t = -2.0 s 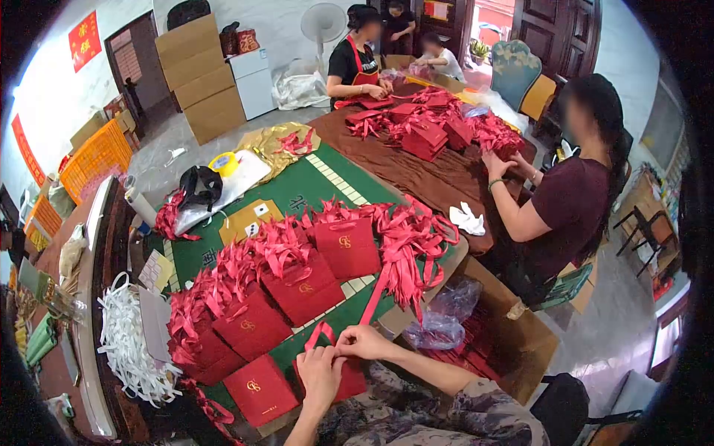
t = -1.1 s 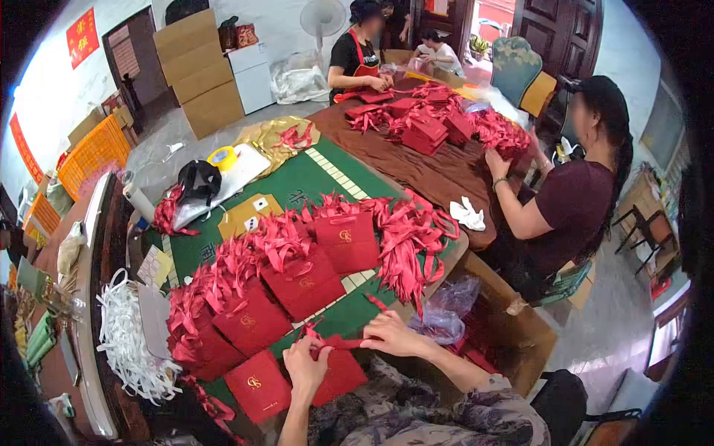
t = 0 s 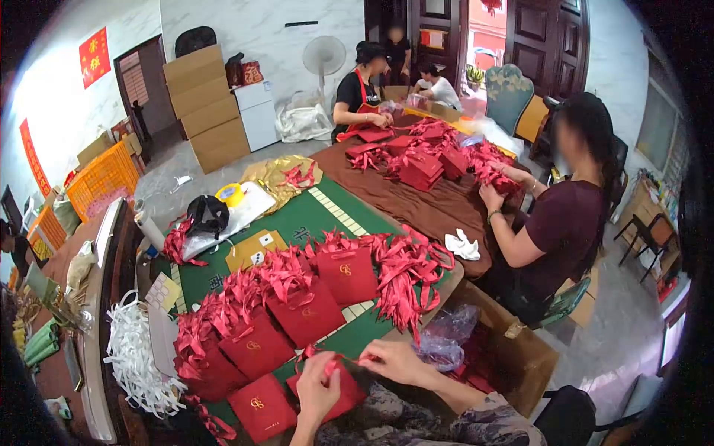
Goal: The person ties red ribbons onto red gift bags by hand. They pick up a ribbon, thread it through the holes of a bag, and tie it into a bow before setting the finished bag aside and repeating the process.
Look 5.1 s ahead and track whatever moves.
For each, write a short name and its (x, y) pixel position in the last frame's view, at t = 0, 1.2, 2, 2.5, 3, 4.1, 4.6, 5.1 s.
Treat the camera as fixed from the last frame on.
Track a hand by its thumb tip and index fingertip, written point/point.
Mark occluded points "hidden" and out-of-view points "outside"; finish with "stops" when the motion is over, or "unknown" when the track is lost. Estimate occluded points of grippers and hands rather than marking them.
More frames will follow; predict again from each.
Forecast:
red gift bag with gold logo: (338, 392) (277, 378) (298, 367) (304, 365) (324, 365) (347, 385) (325, 372) (323, 366)
red satin ribbon: (343, 362) (332, 389) (319, 396) (322, 399) (329, 399) (344, 391) (346, 397) (344, 399)
left hand: (338, 370)/(332, 354) (293, 383)/(289, 368) (305, 383)/(302, 380) (308, 383)/(306, 379) (315, 382)/(312, 377) (327, 386)/(323, 381) (323, 367)/(316, 365) (324, 364)/(318, 363)
right hand: (361, 365)/(366, 358) (331, 377)/(329, 371) (324, 385)/(324, 381) (324, 386)/(325, 381) (322, 382)/(325, 377) (322, 364)/(328, 363) (327, 356)/(328, 357) (345, 362)/(357, 359)

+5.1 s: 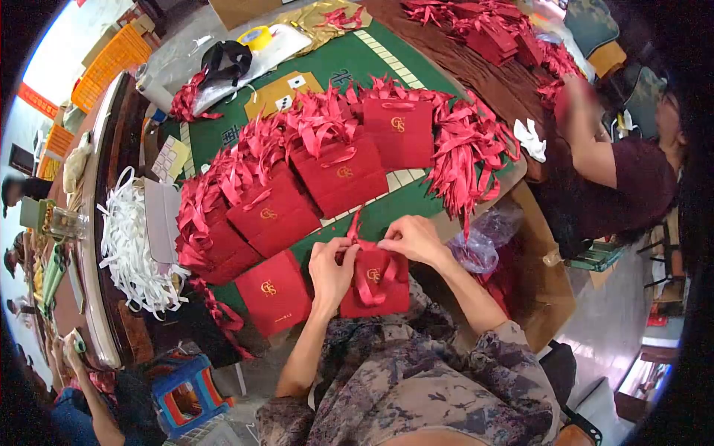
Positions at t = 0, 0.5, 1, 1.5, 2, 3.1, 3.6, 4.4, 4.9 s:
red gift bag with gold logo: (375, 282) (374, 284) (389, 279) (388, 278) (389, 260) (401, 225) (406, 133) (402, 140) (402, 140)
red gift bag with gold logo: (272, 292) (272, 292) (272, 292) (272, 292) (272, 292) (272, 292) (272, 292) (284, 293) (331, 283)
red satin ribbon: (371, 293) (373, 294) (392, 287) (378, 270) (393, 256) (405, 188) (403, 104) (401, 117) (401, 117)
left hand: (355, 246)/(347, 243) (357, 245)/(351, 243) (367, 250)/(361, 247) (374, 253)/(368, 247) (375, 266)/(353, 231) (394, 252)/(377, 213) (297, 279)/(286, 262) (277, 274)/(263, 267) (312, 252)/(305, 255)
right hand: (380, 245)/(394, 242) (384, 246)/(397, 247) (379, 243)/(381, 238) (380, 248)/(380, 242) (406, 218)/(405, 218) (432, 217)/(430, 201) (432, 126)/(435, 115) (352, 273)/(352, 265) (460, 232)/(467, 229)

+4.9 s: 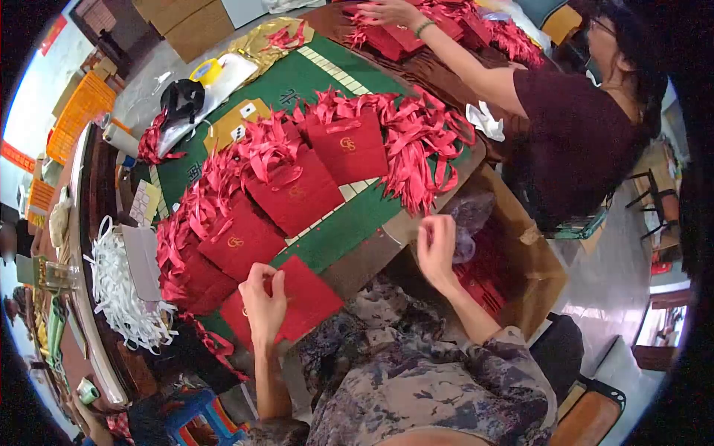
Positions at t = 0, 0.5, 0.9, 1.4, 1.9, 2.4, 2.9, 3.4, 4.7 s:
red gift bag with gold logo: (301, 298) (339, 275) (328, 271) (335, 274) (338, 279) (342, 286) (343, 295) (345, 296) (324, 281)
red satin ribbon: (427, 212) (405, 224) (366, 232) (368, 230) (372, 222) (376, 222) (359, 268) (357, 267) (333, 263)
left hand: (276, 271)/(270, 275) (324, 244)/(319, 237) (362, 273)/(361, 263) (331, 257)/(317, 240) (330, 258)/(320, 247) (330, 260)/(326, 251) (333, 271)/(335, 263) (348, 272)/(339, 268) (357, 277)/(360, 266)
right hand: (420, 228)/(427, 224) (404, 254)/(404, 249) (370, 269)/(371, 261) (371, 249)/(368, 246) (339, 246)/(341, 242) (338, 252)/(340, 247) (339, 258)/(347, 253) (332, 246)/(338, 245) (371, 268)/(377, 263)

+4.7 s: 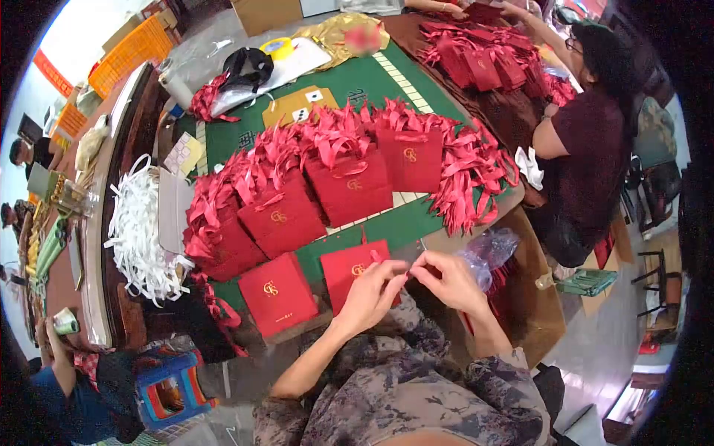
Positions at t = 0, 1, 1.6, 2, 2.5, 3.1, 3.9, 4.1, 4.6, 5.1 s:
red gift bag with gold logo: (356, 274) (356, 274) (356, 278) (360, 282) (361, 284) (365, 283) (368, 281) (368, 285) (370, 296) (373, 294)
red satin ribbon: (379, 260) (377, 262) (363, 287) (365, 296) (364, 297) (359, 277) (357, 276) (357, 280) (379, 295) (373, 296)
left hand: (398, 278)/(403, 268) (370, 277)/(370, 279) (322, 260)/(321, 250) (332, 266)/(334, 254) (331, 266)/(331, 261) (335, 266)/(336, 260) (340, 269)/(341, 265) (342, 272)/(342, 266) (353, 281)/(356, 277) (348, 276)/(347, 269)
right hand: (414, 272)/(419, 270) (372, 286)/(379, 279) (366, 272)/(363, 264) (355, 267)/(358, 263) (353, 267)/(356, 263) (353, 267)/(357, 263) (350, 269)/(358, 264) (350, 271)/(356, 264) (363, 272)/(363, 271) (368, 234)/(374, 237)

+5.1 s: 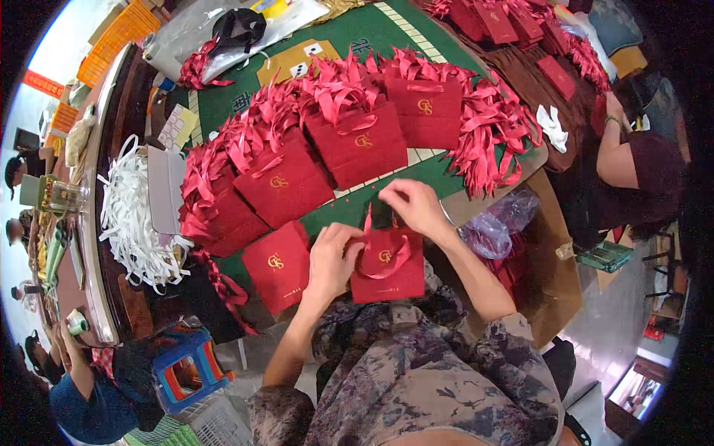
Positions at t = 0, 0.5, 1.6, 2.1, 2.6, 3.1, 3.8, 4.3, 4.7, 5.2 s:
red gift bag with gold logo: (387, 264) (390, 265) (393, 256) (391, 273) (339, 233) (389, 246) (377, 236) (386, 244) (384, 256) (385, 260)
red satin ribbon: (387, 268) (392, 256) (395, 256) (407, 206) (343, 187) (370, 200) stops
red satin ribbon: hidden hidden hidden hidden hidden (480, 183) (448, 203) (469, 235) (458, 214) (465, 216)
left hand: (360, 245)/(358, 238) (378, 218)/(368, 215) (370, 222)/(368, 208) (381, 293)/(372, 254) (337, 265)/(325, 238) (402, 283)/(407, 246) (412, 252)/(414, 240) (401, 232)/(407, 208) (386, 234)/(378, 222) (381, 238)/(385, 229)
right hand: (381, 198)/(387, 200) (391, 215)/(399, 211) (397, 209)/(402, 210) (419, 177)/(419, 180) (472, 196)/(478, 194) (475, 201)/(479, 197) (421, 250)/(424, 242) (478, 225)/(476, 223) (451, 264)/(449, 259) (402, 244)/(404, 239)

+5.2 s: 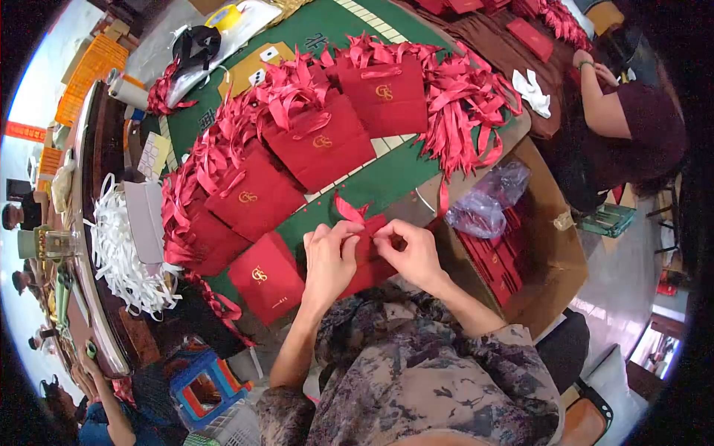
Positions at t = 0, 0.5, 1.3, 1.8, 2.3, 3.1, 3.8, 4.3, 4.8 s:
red gift bag with gold logo: (364, 260) (365, 255) (340, 272) (328, 254) (328, 254) (328, 254) (332, 249) stops
red satin ribbon: (442, 203) (442, 202) (445, 228) (411, 238) (411, 238) (411, 238) (411, 238) (395, 220) (439, 198)
left hand: (354, 238)/(358, 229) (355, 238)/(359, 228) (335, 231)/(334, 230) (311, 225)/(302, 213) (303, 256)/(293, 248) (309, 254)/(307, 245) (344, 307)/(343, 301) (315, 277)/(305, 265) (363, 238)/(366, 225)
right hand: (378, 242)/(381, 236) (376, 240)/(380, 236) (368, 255)/(370, 239) (491, 278)/(480, 279) (435, 210)/(429, 214) (409, 232)/(408, 233) (500, 183)/(504, 178) (384, 234)/(385, 225) (375, 242)/(380, 226)

